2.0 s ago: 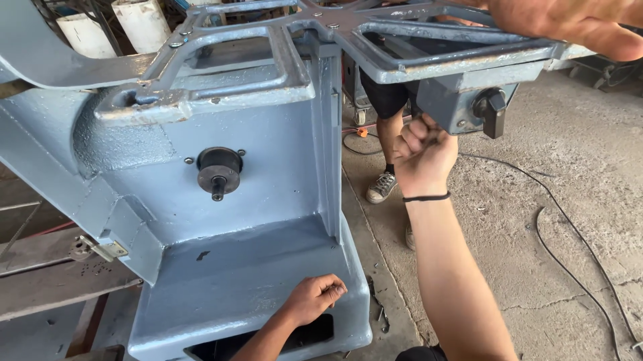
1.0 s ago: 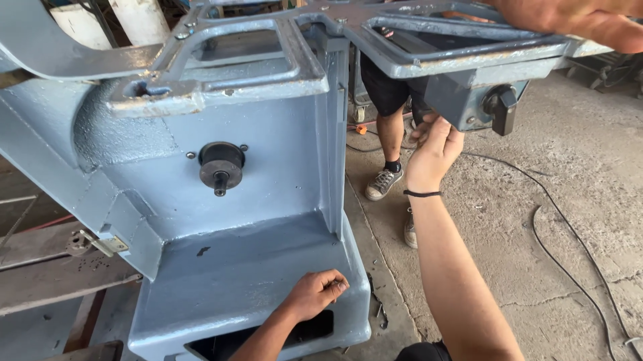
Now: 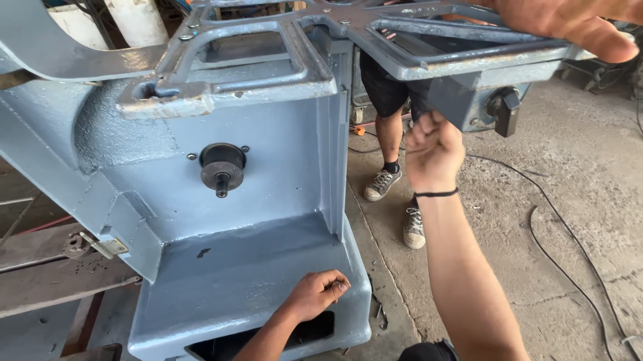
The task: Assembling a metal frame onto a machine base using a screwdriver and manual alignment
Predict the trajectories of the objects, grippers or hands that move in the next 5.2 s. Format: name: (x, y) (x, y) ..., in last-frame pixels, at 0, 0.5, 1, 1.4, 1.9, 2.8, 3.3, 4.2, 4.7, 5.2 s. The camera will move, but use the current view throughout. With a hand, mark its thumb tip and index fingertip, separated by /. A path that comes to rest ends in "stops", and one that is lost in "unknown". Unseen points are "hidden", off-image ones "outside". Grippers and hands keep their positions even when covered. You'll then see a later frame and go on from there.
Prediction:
left hand: (347, 286)/(348, 290) (349, 287)/(349, 291) (346, 285)/(349, 289) (348, 285)/(351, 289) (343, 282)/(345, 288) (346, 282)/(348, 287) (345, 285)/(347, 289) (348, 287)/(350, 290) (227, 187)/(232, 190) (137, 95)/(157, 84)
right hand: (444, 114)/(438, 124) (449, 115)/(439, 121) (445, 118)/(445, 125) (451, 113)/(431, 127) (445, 120)/(445, 122) (443, 120)/(449, 123) (441, 119)/(446, 116) (439, 123)/(436, 143) (329, 171)/(344, 150) (280, 90)/(294, 57)

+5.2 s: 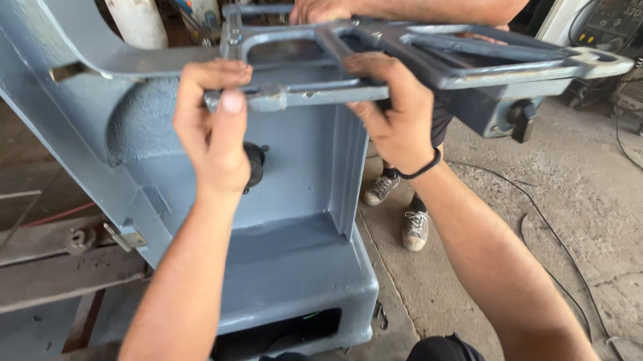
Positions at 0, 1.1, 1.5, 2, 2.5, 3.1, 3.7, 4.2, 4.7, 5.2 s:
left hand: (235, 96)/(242, 88) (251, 116)/(261, 117) (107, 254)/(162, 200) outside outside outside unknown
right hand: (344, 97)/(356, 69) (301, 115)/(315, 88) (321, 168)/(334, 119) (316, 132)/(331, 102) (281, 102)/(278, 83) (332, 135)/(347, 142) unknown

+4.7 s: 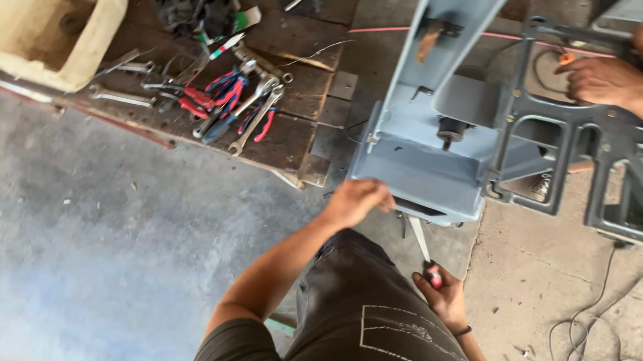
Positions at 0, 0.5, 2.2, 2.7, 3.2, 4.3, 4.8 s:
red and black screwdriver: (427, 259) (421, 277) (494, 245) (606, 299) (612, 249) (609, 262) (609, 259)
right hand: (414, 276)/(421, 278) (415, 299)/(426, 296) (482, 247)/(485, 241) (583, 278)/(589, 266) (589, 231)/(599, 221) stops

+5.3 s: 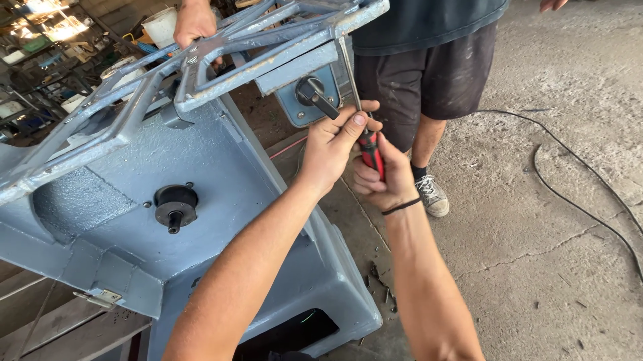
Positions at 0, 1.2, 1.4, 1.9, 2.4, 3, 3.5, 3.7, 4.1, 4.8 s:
right hand: (382, 137)/(354, 145) (361, 158)/(366, 141) (376, 150)/(358, 156) (379, 151)/(366, 149) (367, 154)/(368, 143) (367, 150)/(369, 136) (378, 143)/(354, 160) (368, 151)/(369, 140) (385, 133)/(366, 158) (390, 135)/(366, 149)

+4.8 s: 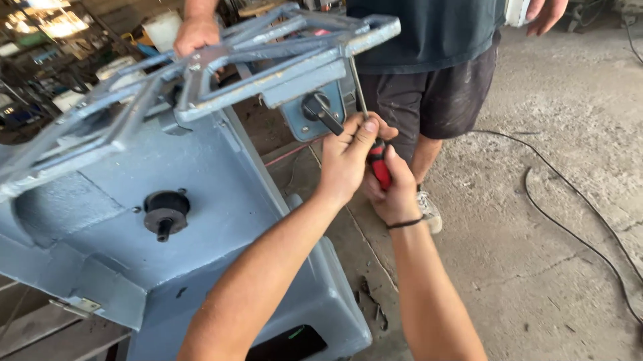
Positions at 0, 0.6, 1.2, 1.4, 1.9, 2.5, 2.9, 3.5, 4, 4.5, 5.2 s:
red and black screwdriver: (370, 128) (351, 142) (315, 162) (303, 162) (285, 173) (295, 165) (294, 167) (296, 164) (291, 169) (277, 160) (277, 135)
left hand: (373, 121)/(387, 127) (360, 141)/(373, 147) (260, 131)/(276, 108) (269, 128)/(274, 107) (258, 117)/(266, 102) (274, 123)/(264, 99) (274, 121)/(263, 98) (275, 119)/(263, 98) (275, 121)/(264, 98) (253, 122)/(251, 109) (256, 88)/(253, 71)
right hand: (393, 151)/(367, 163) (366, 161)/(337, 183) (304, 189)/(319, 178) (294, 189)/(308, 172) (292, 200)/(300, 179) (298, 194)/(315, 174) (296, 193)/(314, 172) (299, 193)/(311, 171) (306, 189)/(293, 176) (282, 198)/(294, 174) (289, 166)/(289, 152)

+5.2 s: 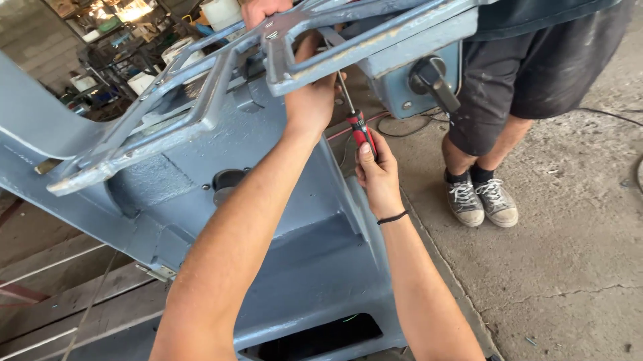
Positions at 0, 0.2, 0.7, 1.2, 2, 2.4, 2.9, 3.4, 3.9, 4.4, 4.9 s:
red and black screwdriver: (353, 110) (350, 109) (352, 111) (354, 110) (351, 110) (346, 111) (346, 110) (347, 117) (348, 122) (365, 129) (396, 121)
left hand: (334, 57)/(333, 36) (334, 56)/(334, 36) (334, 57)/(333, 39) (334, 60)/(337, 48) (335, 60)/(331, 37) (332, 58)/(336, 35) (329, 64)/(328, 45) (322, 69)/(318, 26) (324, 74)/(315, 30) (329, 63)/(321, 26) (381, 67)/(382, 42)
right hand: (363, 145)/(361, 129) (361, 145)/(360, 130) (360, 144)/(361, 129) (364, 142)/(367, 125) (360, 137)/(363, 124) (360, 134)/(356, 130) (348, 143)/(363, 131) (365, 128)/(359, 138) (344, 145)/(356, 129) (380, 131)/(373, 143) (405, 133)/(395, 131)

